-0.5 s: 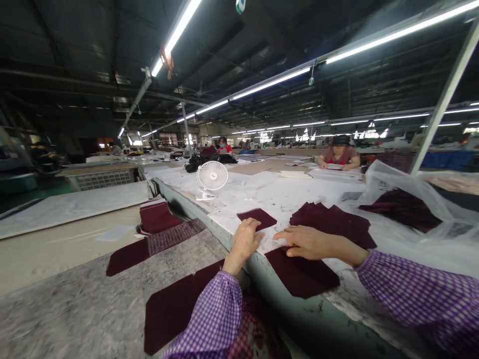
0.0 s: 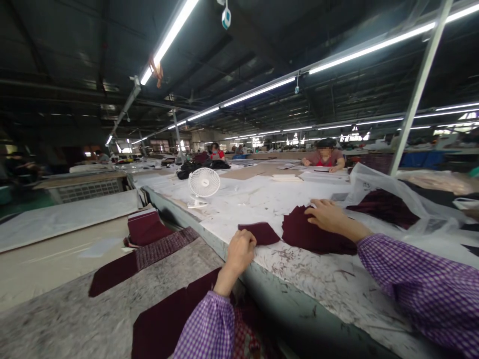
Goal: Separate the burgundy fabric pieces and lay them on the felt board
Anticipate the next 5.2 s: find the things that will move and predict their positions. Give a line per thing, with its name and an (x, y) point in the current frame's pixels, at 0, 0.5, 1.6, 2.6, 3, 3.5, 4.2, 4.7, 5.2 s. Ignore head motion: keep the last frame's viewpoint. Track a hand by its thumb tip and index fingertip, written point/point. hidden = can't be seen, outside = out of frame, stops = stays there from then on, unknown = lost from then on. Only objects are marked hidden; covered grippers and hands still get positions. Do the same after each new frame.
burgundy fabric piece: (260, 233) (285, 266) (290, 276) (288, 277) (286, 277) (286, 277) (284, 277) (289, 276) (315, 229)
left hand: (250, 242)/(255, 245) (278, 290)/(284, 297) (280, 248)/(287, 246) (269, 251)/(276, 250) (264, 252)/(269, 252) (256, 252)/(259, 255) (251, 254)/(256, 256) (247, 255)/(252, 253) (243, 253)/(248, 251)

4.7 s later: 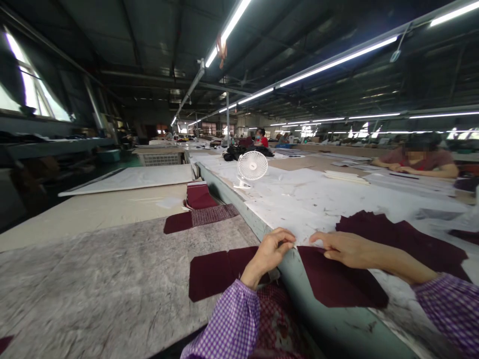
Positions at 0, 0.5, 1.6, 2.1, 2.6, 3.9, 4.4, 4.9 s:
burgundy fabric piece: (341, 280) (379, 243) hidden hidden hidden hidden hidden hidden
left hand: (291, 244)/(296, 244) (287, 241)/(291, 241) (191, 232)/(187, 225) (184, 229)/(189, 226) (188, 217)/(185, 213) (197, 204)/(196, 208) (184, 214)/(191, 212) (179, 213)/(187, 210)
right hand: (322, 252)/(307, 245) (384, 226)/(381, 223) unknown

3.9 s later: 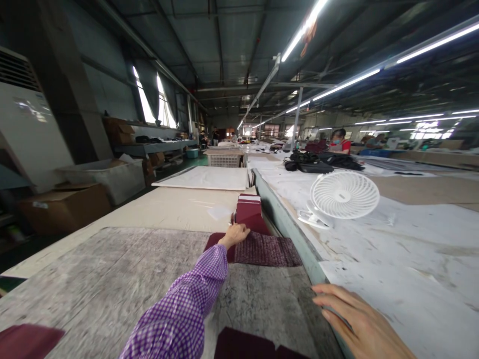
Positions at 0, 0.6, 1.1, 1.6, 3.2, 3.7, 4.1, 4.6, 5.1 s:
burgundy fabric stack with patterned end: (235, 248) (235, 248) (234, 248) (236, 250) (238, 263) outside hidden hidden hidden
left hand: (248, 230)/(247, 233) (231, 237)/(240, 236) (227, 237)/(236, 234) (232, 241)/(236, 240) (227, 255)/(228, 235) outside/(385, 354) outside unknown
right hand: (325, 307)/(313, 305) (323, 307)/(312, 307) (323, 312)/(311, 315) (261, 290)/(252, 289) unknown

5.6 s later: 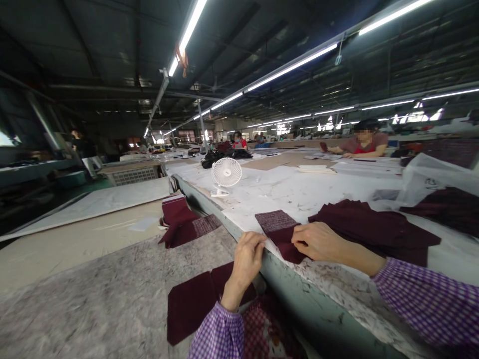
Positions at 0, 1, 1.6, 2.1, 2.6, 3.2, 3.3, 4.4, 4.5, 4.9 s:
burgundy fabric stack with patterned end: (283, 233) (283, 232) (282, 233) (280, 227) (277, 225) stops
burgundy fabric piece: hidden hidden hidden hidden hidden (292, 267) (299, 275) (332, 285) stops
left hand: (263, 243)/(270, 241) (277, 252)/(277, 251) (277, 252)/(277, 252) (287, 251)/(294, 246) (285, 241)/(284, 234) (284, 252)/(277, 237) (288, 256)/(281, 241) (312, 248)/(319, 252) stops
right hand: (298, 241)/(300, 248) (289, 270)/(291, 264) (288, 262)/(290, 264) (301, 223)/(303, 229) unknown

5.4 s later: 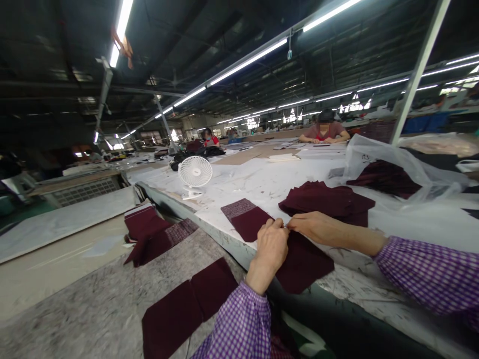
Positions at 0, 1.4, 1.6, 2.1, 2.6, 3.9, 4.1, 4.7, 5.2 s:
burgundy fabric piece: (303, 262) (297, 261) (297, 259) (297, 263) (316, 205) hidden hidden hidden hidden
burgundy fabric piece: hidden hidden hidden hidden hidden (219, 221) (270, 236) (288, 253) (288, 245)
left hand: (285, 232)/(292, 236) (257, 242)/(263, 244) (257, 241)/(263, 247) (256, 239)/(259, 233) (262, 233)/(262, 231) (221, 228)/(222, 230) (267, 252)/(273, 253) (272, 224)/(273, 228) (283, 228)/(281, 228)
right hand: (296, 227)/(290, 231) (297, 232)/(271, 240) (295, 230)/(266, 241) (288, 234)/(261, 242) (314, 194)/(310, 191) unknown

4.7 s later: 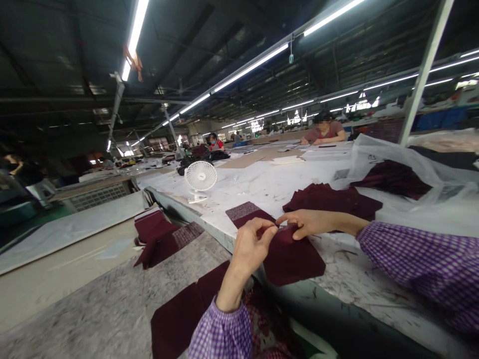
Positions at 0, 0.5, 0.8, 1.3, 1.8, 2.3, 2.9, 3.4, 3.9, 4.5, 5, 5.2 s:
left hand: (275, 227)/(277, 231) (287, 232)/(285, 231) (272, 215)/(277, 221) (281, 231)/(280, 228) (280, 232)/(285, 229) (279, 231)/(285, 231) (276, 232)/(282, 235) (272, 232)/(280, 235) (266, 235)/(273, 237) (256, 237)/(259, 236) (250, 237)/(255, 238) (257, 239)/(257, 233)
right hand: (297, 239)/(278, 228) (301, 233)/(288, 227) (300, 234)/(282, 225) (300, 237)/(285, 228) (298, 221)/(295, 227) (299, 224)/(298, 230) (303, 228)/(295, 229) (299, 231)/(286, 236) (298, 232)/(278, 236) (291, 233)/(273, 238) (284, 230)/(260, 241) (282, 239)/(266, 234)

